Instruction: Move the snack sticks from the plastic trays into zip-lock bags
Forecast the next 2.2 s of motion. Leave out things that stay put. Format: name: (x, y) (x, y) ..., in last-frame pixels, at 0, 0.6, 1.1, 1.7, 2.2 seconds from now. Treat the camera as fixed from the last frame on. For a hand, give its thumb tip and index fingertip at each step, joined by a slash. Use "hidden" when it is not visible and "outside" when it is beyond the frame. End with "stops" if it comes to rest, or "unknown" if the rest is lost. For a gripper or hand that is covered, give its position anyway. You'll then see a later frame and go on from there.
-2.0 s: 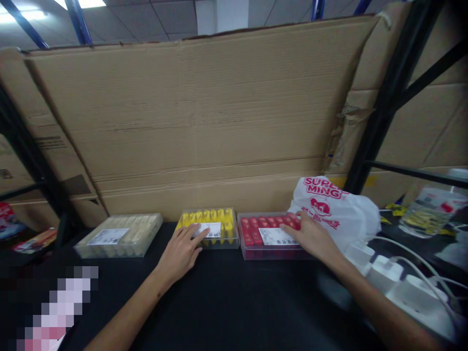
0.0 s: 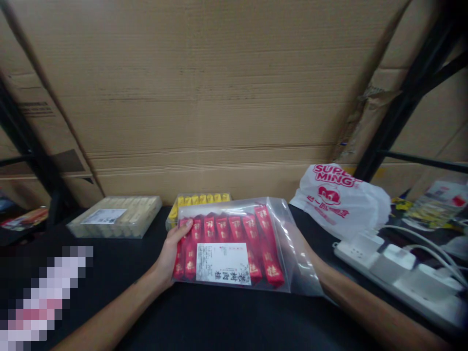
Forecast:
clear plastic package with white label: (234, 244) (228, 228) (226, 225) (235, 242) (233, 248)
bunch of red snack packets: (228, 246) (218, 232) (216, 230) (223, 244) (225, 248)
left hand: (195, 223)/(201, 225) (187, 215)/(194, 217) (188, 216)/(198, 217) (196, 220)/(204, 225) (200, 222)/(202, 225)
right hand: (266, 239)/(263, 234) (289, 243)/(264, 219) (271, 252)/(264, 220) (275, 237)/(276, 197) (274, 222)/(276, 217)

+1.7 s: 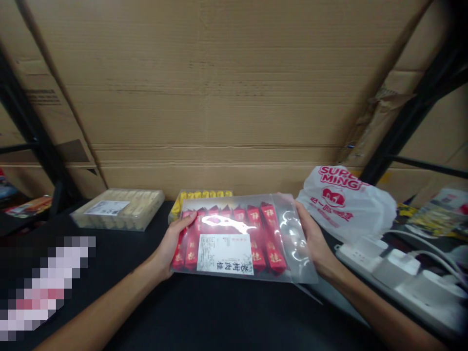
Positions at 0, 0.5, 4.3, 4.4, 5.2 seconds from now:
clear plastic package with white label: (238, 239) (235, 244) hidden (151, 190) (188, 195)
bunch of red snack packets: (230, 239) (230, 243) (255, 271) stops
right hand: (278, 236)/(281, 196) (277, 221)/(279, 216) (266, 226)/(267, 231) (243, 241)/(248, 246) (198, 246)/(201, 248)

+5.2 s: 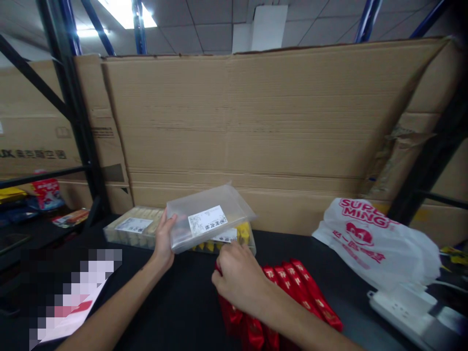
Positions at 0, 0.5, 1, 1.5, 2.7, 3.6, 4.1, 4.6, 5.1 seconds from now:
clear plastic package with white label: (208, 217) (210, 218) (217, 227) (227, 232) (245, 238) (198, 211) (212, 217) (232, 233) (253, 260)
red snack packet: (228, 307) (274, 198) (255, 215) (258, 231) (189, 248) (166, 230) (169, 236) (176, 243) (193, 258)
red snack packet: hidden hidden hidden hidden hidden (255, 213) (252, 213) (248, 235) (214, 245)
left hand: (180, 217)/(176, 207) (179, 218)/(177, 208) (184, 219)/(182, 209) (190, 222)/(189, 210) (201, 228)/(197, 204) (170, 214)/(166, 201) (178, 217)/(176, 203) (189, 222)/(186, 205) (205, 236)/(197, 206)
right hand: (217, 272)/(219, 274) (282, 185)/(282, 192) (265, 208)/(260, 208) (272, 234)/(254, 228) (242, 235)/(239, 226) (271, 195)/(270, 194) (266, 204)/(261, 199) (261, 232)/(245, 224) (223, 256)/(226, 256)

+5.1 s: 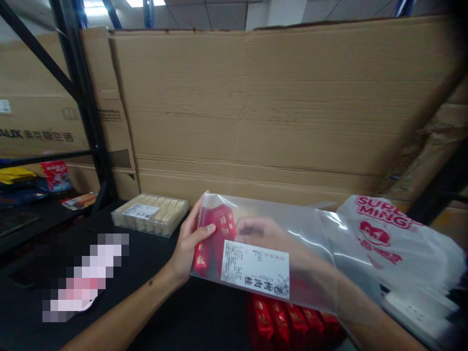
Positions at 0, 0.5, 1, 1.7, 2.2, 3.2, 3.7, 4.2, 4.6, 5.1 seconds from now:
clear plastic package with white label: (263, 252) (229, 211) (205, 201) (211, 204) (225, 215) (258, 251) (201, 197) (207, 202) (209, 204) (216, 208)
red snack packet: (223, 234) (180, 212) (169, 209) (171, 213) (181, 216) (195, 236) (166, 212) (171, 214) (173, 214) (175, 220)
red snack packet: hidden hidden (255, 301) (288, 186) (241, 215) (209, 241) (176, 212) (181, 217) (182, 217) (185, 222)
red snack packet: hidden hidden hidden hidden hidden hidden (266, 306) (263, 306) (242, 277) (276, 191)
left hand: (215, 224)/(205, 194) (194, 205)/(188, 190) (179, 201)/(169, 189) (181, 203)/(174, 190) (191, 208)/(187, 195) (210, 224)/(202, 195) (178, 199)/(167, 191) (181, 202)/(171, 191) (183, 204)/(172, 192) (187, 206)/(178, 193)
right hand: (233, 245)/(235, 245) (265, 203)/(265, 194) (240, 285)/(250, 271) (313, 177)/(319, 182) (271, 205)/(265, 206) (243, 244)/(228, 231) (253, 259)/(260, 255) (245, 278)/(254, 267) (245, 257)/(247, 247) (296, 190)/(300, 192)

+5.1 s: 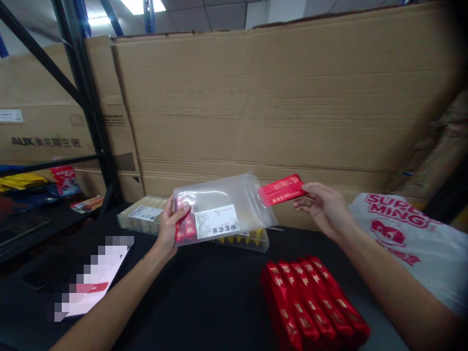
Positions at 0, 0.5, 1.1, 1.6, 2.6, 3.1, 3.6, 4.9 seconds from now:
clear plastic package with white label: (220, 209) (233, 211) (262, 248) (219, 199) (219, 207) (237, 218) (247, 232) (216, 206)
red snack packet: (180, 221) (186, 223) (206, 240) (176, 213) (181, 218) (190, 226) (196, 233) (180, 219)
red snack packet: (282, 190) (244, 209) (220, 240) (187, 211) (192, 215) (202, 224) (210, 233) (193, 215)
red snack packet: hidden hidden hidden hidden (295, 179) (246, 222) (221, 223) hidden
left hand: (192, 207)/(183, 194) (197, 208)/(191, 198) (220, 230)/(209, 198) (192, 205)/(180, 191) (196, 209)/(184, 195) (207, 217)/(195, 201) (214, 226)/(195, 197) (200, 215)/(184, 198)
right hand: (303, 188)/(307, 190) (278, 209)/(262, 204) (257, 231)/(233, 223) (271, 210)/(271, 212) (319, 175)/(322, 179) (277, 196)/(257, 212) (267, 205)/(239, 226) (301, 185)/(309, 176)

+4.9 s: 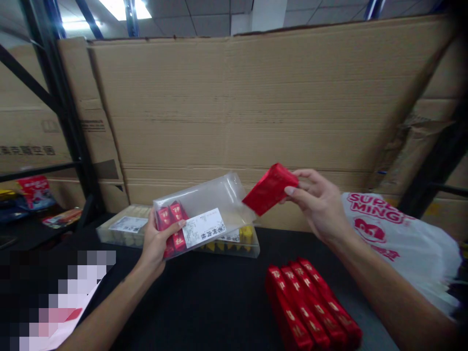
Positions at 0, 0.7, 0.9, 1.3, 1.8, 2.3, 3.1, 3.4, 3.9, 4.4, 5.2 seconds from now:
clear plastic package with white label: (203, 214) (227, 229) (237, 238) (238, 238) (240, 239) (239, 240) (209, 214) (212, 218) (218, 222) (224, 229) (231, 234)
red snack packet: (165, 230) (179, 240) (183, 245) (184, 247) (185, 246) (184, 246) (167, 233) (170, 234) (173, 238) (178, 241) (182, 245)
red snack packet: (178, 226) (192, 238) (196, 243) (197, 245) (198, 246) (195, 245) (178, 228) (182, 230) (186, 234) (191, 239) (194, 243)
red snack packet: (270, 189) (229, 224) (219, 232) (228, 234) (218, 239) (210, 237) (192, 218) (195, 219) (200, 222) (206, 227) (210, 230)
red snack packet: hidden hidden hidden hidden hidden hidden (289, 315) (286, 309) (300, 193) (239, 231) (228, 231)
left hand: (186, 225)/(170, 208) (199, 233)/(184, 211) (204, 239)/(183, 205) (204, 240)/(183, 208) (205, 242)/(187, 210) (205, 243)/(187, 210) (188, 223)/(173, 210) (190, 226)/(175, 211) (194, 230)/(177, 210) (200, 234)/(180, 207) (202, 238)/(181, 209)
right hand: (286, 190)/(292, 180) (266, 198)/(243, 212) (259, 201)/(232, 227) (261, 202)/(233, 218) (257, 206)/(237, 219) (262, 207)/(229, 214) (267, 284)/(282, 274) (259, 271)/(269, 270) (312, 182)/(320, 185) (271, 190)/(250, 214) (269, 203)/(247, 222)

